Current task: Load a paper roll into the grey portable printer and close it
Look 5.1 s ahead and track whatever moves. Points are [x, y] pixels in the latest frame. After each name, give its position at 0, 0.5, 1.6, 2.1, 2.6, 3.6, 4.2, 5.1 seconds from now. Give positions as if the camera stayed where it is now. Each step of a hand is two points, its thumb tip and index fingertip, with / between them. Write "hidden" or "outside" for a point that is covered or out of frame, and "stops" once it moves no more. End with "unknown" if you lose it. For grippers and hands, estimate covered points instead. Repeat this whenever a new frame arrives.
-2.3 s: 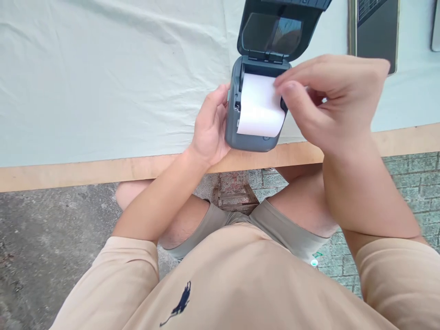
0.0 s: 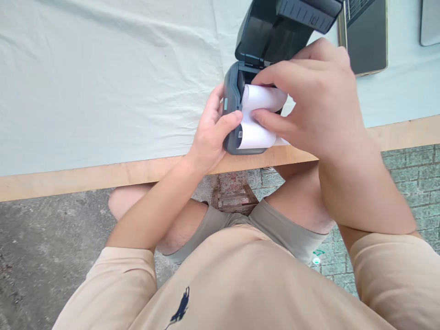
grey portable printer: [250, 108] [253, 107] [249, 106] [254, 114] [245, 100] [252, 100] [252, 106] [253, 106]
paper roll with wide black core: [300, 119] [300, 119] [300, 119] [300, 119] [300, 119] [274, 126] [258, 95] [255, 99]
paper roll with narrow core: [264, 99] [257, 93] [252, 92] [267, 110] [347, 62] [349, 77] stops
left hand: [240, 102]/[240, 88] [251, 124]/[238, 86] [214, 82]/[238, 80] [249, 121]/[249, 81] [229, 87]/[243, 83] [240, 99]/[244, 85] [251, 114]/[238, 80] [251, 123]/[240, 81]
right hand: [258, 108]/[253, 90] [293, 82]/[299, 26] [319, 30]/[294, 86] [268, 117]/[272, 111] [329, 90]/[337, 64] [267, 152]/[267, 118] [255, 107]/[265, 90] [286, 92]/[292, 43]

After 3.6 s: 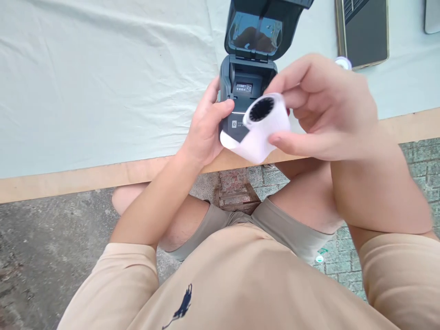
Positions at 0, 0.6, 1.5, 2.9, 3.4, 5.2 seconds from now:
grey portable printer: [247, 96] [247, 103] [248, 103] [249, 107] [243, 107] [249, 101]
paper roll with wide black core: [267, 121] [253, 92] [249, 96] [245, 135] [234, 138] [353, 32]
left hand: [234, 96]/[239, 81] [244, 110]/[233, 77] [245, 119]/[235, 78] [228, 100]/[240, 83] [213, 91]/[229, 82] [236, 88]/[241, 78]
right hand: [261, 147]/[258, 112] [250, 103]/[259, 86] [278, 86]/[283, 37] [245, 100]/[245, 43] [251, 124]/[241, 65] [333, 58]/[337, 32]

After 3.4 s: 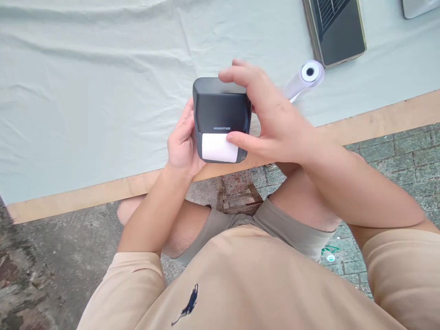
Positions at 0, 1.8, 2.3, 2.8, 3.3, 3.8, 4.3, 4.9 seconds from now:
grey portable printer: [222, 119] [227, 113] [225, 111] [227, 112] [223, 117] [230, 117] [229, 116] [228, 113]
paper roll with wide black core: [220, 148] [323, 33] [307, 53] stops
paper roll with narrow core: [303, 80] [303, 80] [302, 77] [289, 130] [215, 104] [228, 106] [232, 143] [230, 142]
left hand: [194, 107]/[208, 98] [210, 105]/[218, 93] [208, 104]/[217, 92] [208, 105]/[217, 92] [204, 110]/[212, 96] [229, 139]/[192, 80] [220, 130]/[196, 77] [197, 108]/[196, 81]
right hand: [228, 136]/[210, 85] [310, 59]/[310, 34] [297, 101]/[296, 77] [271, 158]/[263, 130] [220, 116]/[233, 111] [242, 104]/[235, 75] [225, 125]/[225, 80] [235, 142]/[223, 83]

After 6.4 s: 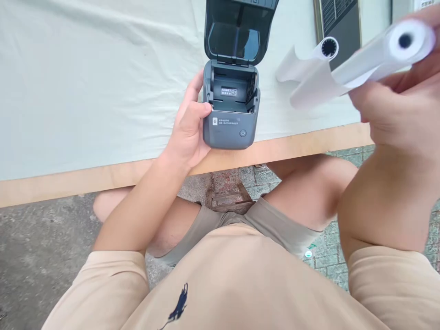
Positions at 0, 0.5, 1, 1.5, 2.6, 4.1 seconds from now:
paper roll with wide black core: [320, 57] [320, 57] [314, 59] [279, 109] [236, 102] [230, 138]
left hand: [213, 99]/[216, 71] [216, 100]/[217, 69] [215, 98]/[214, 72] [219, 103]/[212, 77] [230, 119]/[207, 67] [203, 94]/[201, 69]

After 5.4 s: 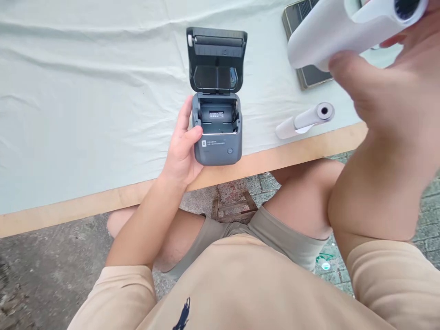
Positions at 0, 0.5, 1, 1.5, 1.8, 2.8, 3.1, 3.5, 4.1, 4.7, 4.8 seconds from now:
grey portable printer: [217, 126] [223, 126] [226, 125] [223, 127] [226, 130] [226, 130] [228, 127] [227, 130] stops
paper roll with wide black core: [371, 26] [307, 80] stops
paper roll with narrow core: [313, 116] [313, 116] [320, 114] [240, 152] [233, 118] [229, 119] [229, 124] [231, 153] [230, 155] [231, 123] [233, 124]
left hand: [205, 124]/[200, 98] [210, 122]/[207, 95] [213, 123]/[208, 93] [212, 127]/[201, 99] [210, 130]/[202, 99] [223, 158]/[205, 93] [222, 153]/[204, 94] [217, 146]/[206, 96] [200, 123]/[201, 99] [206, 132]/[204, 97] [215, 140]/[206, 97]
right hand: [331, 66]/[338, 14] [301, 98]/[313, 77] [317, 134]/[314, 107] [239, 169]/[238, 140] [232, 126]/[226, 114] [233, 130]/[235, 118] [253, 106]/[252, 57] [219, 129]/[227, 95] [228, 156]/[230, 97] [235, 130]/[228, 119] [235, 132]/[228, 122]

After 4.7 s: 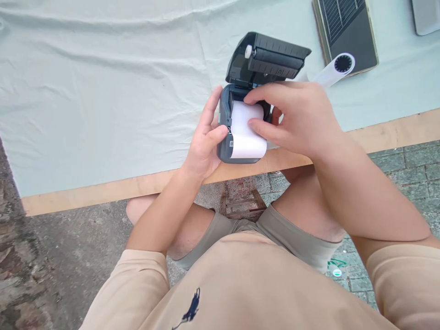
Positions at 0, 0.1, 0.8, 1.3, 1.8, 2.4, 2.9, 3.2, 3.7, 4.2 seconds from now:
grey portable printer: [243, 123] [245, 124] [234, 118] [234, 118] [235, 117] [239, 120] [238, 118] [241, 120] [243, 118] [239, 123]
paper roll with wide black core: [334, 72] [334, 72] [334, 72] [334, 72] [369, 37] [244, 104] [239, 110] [243, 112] [246, 141] [247, 146]
paper roll with narrow core: [247, 115] [249, 116] [365, 93] [331, 109] stops
left hand: [223, 123]/[220, 87] [232, 132]/[221, 88] [219, 120]/[209, 90] [219, 119]/[211, 87] [222, 118]/[211, 87] [227, 128]/[213, 88] [227, 134]/[213, 88] [236, 149]/[214, 89] [235, 143]/[214, 86] [238, 149]/[216, 84]
right hand: [251, 123]/[244, 111] [251, 125]/[243, 114] [334, 118]/[345, 93] [359, 82]/[378, 65] [346, 59]/[360, 26] [245, 113]/[241, 102] [241, 131]/[256, 137] [286, 42]/[268, 11] outside/[245, 42] [215, 76]/[242, 103]

